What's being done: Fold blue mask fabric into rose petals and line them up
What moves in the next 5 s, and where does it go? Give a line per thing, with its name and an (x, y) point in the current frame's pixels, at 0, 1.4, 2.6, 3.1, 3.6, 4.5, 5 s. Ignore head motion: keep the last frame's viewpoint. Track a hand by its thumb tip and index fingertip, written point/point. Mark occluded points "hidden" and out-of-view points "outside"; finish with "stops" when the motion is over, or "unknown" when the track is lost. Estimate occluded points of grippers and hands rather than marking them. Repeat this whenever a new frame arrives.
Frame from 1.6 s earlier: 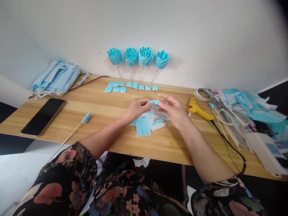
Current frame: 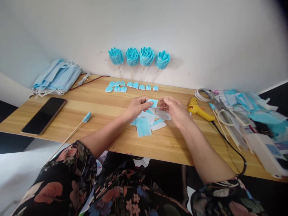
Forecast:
left hand: (153, 103)/(149, 106) (154, 105)/(151, 107) (153, 103)/(149, 107) (153, 97)/(149, 105) (151, 99)/(148, 104) (160, 106)/(154, 107) (157, 105)/(151, 108)
right hand: (162, 100)/(160, 102) (164, 99)/(160, 100) (157, 105)/(157, 107) (157, 106)/(159, 109) (160, 103)/(154, 100) (159, 101)/(161, 105) (158, 102)/(158, 105)

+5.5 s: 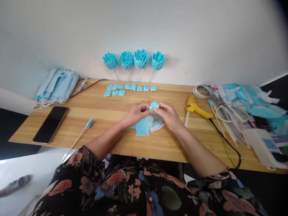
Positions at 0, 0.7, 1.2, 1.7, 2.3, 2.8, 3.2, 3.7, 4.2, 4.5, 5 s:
left hand: (155, 111)/(148, 113) (153, 107)/(150, 109) (154, 108)/(150, 110) (154, 109)/(153, 109) (149, 105)/(147, 108) (148, 103)/(146, 106) (152, 105)/(149, 108) (151, 108)/(149, 109) (151, 108)/(148, 110) (152, 107)/(149, 110) (150, 107)/(146, 109)
right hand: (154, 108)/(155, 111) (165, 97)/(163, 106) (153, 108)/(154, 97) (157, 107)/(157, 95) (151, 112)/(150, 99) stops

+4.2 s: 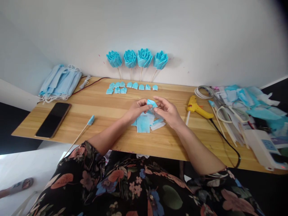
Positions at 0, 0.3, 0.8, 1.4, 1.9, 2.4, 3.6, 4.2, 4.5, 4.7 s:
right hand: (153, 109)/(152, 98) (154, 109)/(152, 98) (154, 109)/(152, 98) (153, 110)/(152, 99) (156, 106)/(154, 98) (162, 99)/(157, 103) (153, 108)/(156, 112) (154, 107)/(158, 110) (155, 107)/(156, 110) (165, 99)/(159, 101)

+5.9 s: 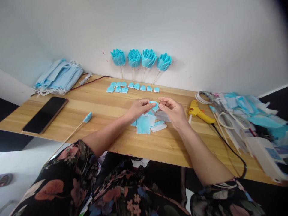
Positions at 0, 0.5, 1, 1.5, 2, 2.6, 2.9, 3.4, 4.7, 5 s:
small folded blue fabric petal: (154, 106) (155, 101) (155, 102) (156, 104) (161, 102) (159, 102) (159, 103) (159, 104) (155, 102) (153, 103)
left hand: (158, 103)/(149, 110) (159, 105)/(154, 108) (157, 107)/(153, 108) (157, 108)/(149, 111) (159, 108)/(156, 109) (156, 106)/(153, 108) (158, 109)/(154, 111) (159, 109)/(154, 112) (159, 106)/(155, 107) (157, 105)/(153, 107)
right hand: (158, 105)/(158, 99) (160, 103)/(159, 97) (167, 98)/(164, 102) (158, 104)/(158, 97) (160, 103)/(161, 95) (165, 99)/(163, 94) (157, 105)/(158, 96) (157, 105)/(158, 96) (156, 107)/(157, 96) (155, 108)/(155, 97)

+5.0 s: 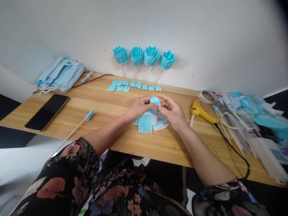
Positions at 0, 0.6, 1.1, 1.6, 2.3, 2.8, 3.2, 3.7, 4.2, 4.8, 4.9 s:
small folded blue fabric petal: (155, 101) (154, 100) (156, 106) (163, 104) (162, 101) (160, 103) (158, 98) (160, 100) (159, 102) (155, 102) (155, 101)
left hand: (159, 104)/(155, 106) (158, 102)/(152, 106) (161, 109)/(152, 112) (163, 109)/(160, 108) (159, 106)/(155, 109) (159, 108)/(155, 110) (157, 102)/(153, 106) (160, 100)/(153, 108) (158, 98)/(152, 105) (157, 103)/(152, 106) (157, 103)/(152, 106)
right hand: (157, 107)/(157, 96) (171, 96)/(172, 95) (158, 105)/(159, 98) (164, 100)/(166, 93) (161, 101)/(163, 91) (164, 100)/(163, 91) (169, 98)/(166, 90) (159, 105)/(161, 91) (158, 107)/(160, 92) (156, 109)/(156, 93) (158, 107)/(157, 94)

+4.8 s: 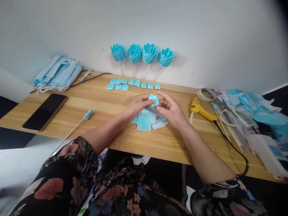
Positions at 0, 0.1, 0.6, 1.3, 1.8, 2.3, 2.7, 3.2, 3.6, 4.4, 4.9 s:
small folded blue fabric petal: (154, 100) (154, 99) (157, 104) (161, 104) (162, 104) (161, 101) (158, 102) (157, 100) (155, 99) (157, 101) (160, 101)
left hand: (156, 101)/(151, 105) (156, 101)/(151, 105) (159, 106)/(153, 109) (162, 104)/(159, 106) (159, 104)/(156, 105) (157, 97)/(155, 103) (159, 100)/(152, 106) (157, 97)/(151, 103) (155, 96)/(149, 102) (158, 98)/(153, 103) (163, 105)/(158, 103)
right hand: (155, 108)/(156, 92) (157, 106)/(157, 92) (165, 97)/(160, 94) (164, 98)/(164, 93) (168, 96)/(164, 92) (158, 102)/(160, 91) (156, 105)/(157, 91) (157, 105)/(159, 89) (156, 106)/(159, 89) (160, 101)/(160, 90) (160, 102)/(161, 90)

